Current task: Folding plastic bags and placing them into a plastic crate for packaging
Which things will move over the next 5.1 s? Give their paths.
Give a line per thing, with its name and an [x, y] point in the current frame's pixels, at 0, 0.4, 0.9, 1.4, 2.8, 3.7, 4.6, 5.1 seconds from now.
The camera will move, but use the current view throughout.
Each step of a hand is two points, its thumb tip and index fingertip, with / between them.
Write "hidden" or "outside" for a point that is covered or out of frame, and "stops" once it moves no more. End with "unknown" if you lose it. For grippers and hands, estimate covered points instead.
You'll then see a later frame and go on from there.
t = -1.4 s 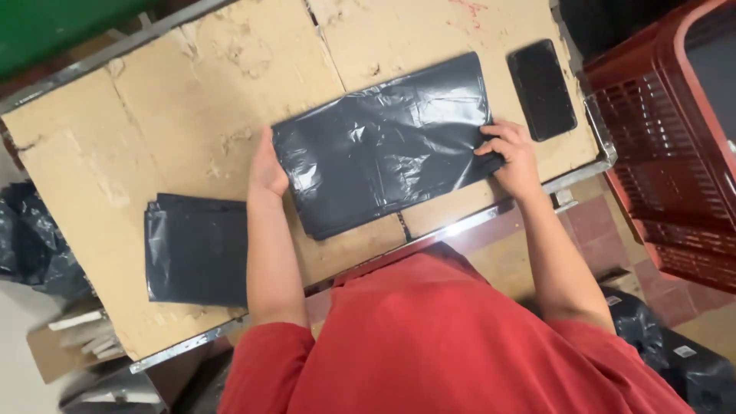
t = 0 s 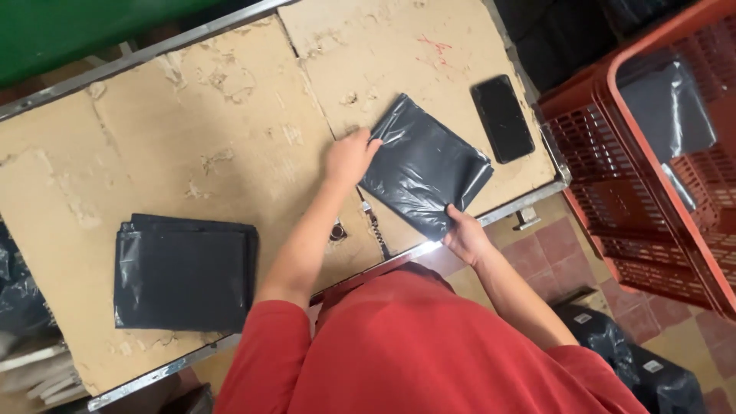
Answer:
folded black plastic bag: [425, 168] [418, 189] [188, 279] [165, 295] [625, 226] [655, 204] [685, 204] [685, 204]
stack of folded black plastic bags: [184, 274] [184, 274] hidden hidden [664, 188] [655, 204] [685, 204] [685, 204]
left hand: [382, 143]/[366, 146] [395, 165]/[386, 161] [125, 293]/[105, 301] [146, 290]/[96, 287] [423, 251]/[419, 229] [525, 209]/[516, 203] [481, 219]/[475, 210] [310, 267]/[308, 259]
right hand: [446, 201]/[440, 208] [436, 200]/[437, 201] [250, 273]/[247, 256] [217, 324]/[200, 299] [652, 251]/[639, 257] [659, 213]/[656, 212] outside [399, 189]/[401, 170]

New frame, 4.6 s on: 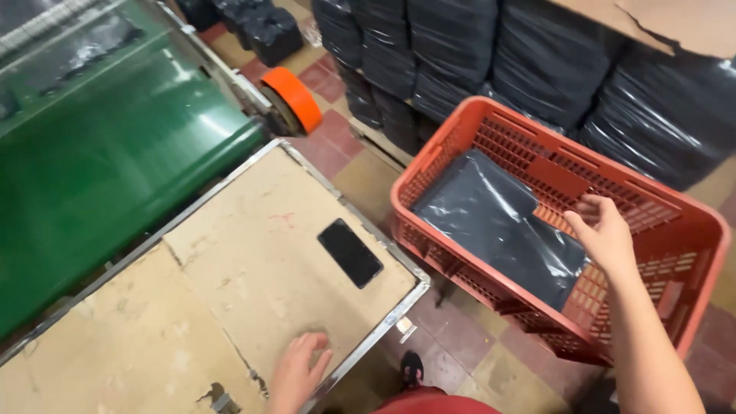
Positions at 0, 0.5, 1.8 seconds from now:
left hand: [328, 351]/[326, 343] outside [81, 384]/[82, 381]
right hand: [562, 215]/[581, 204] [245, 351]/[248, 332] [186, 306]/[191, 301]

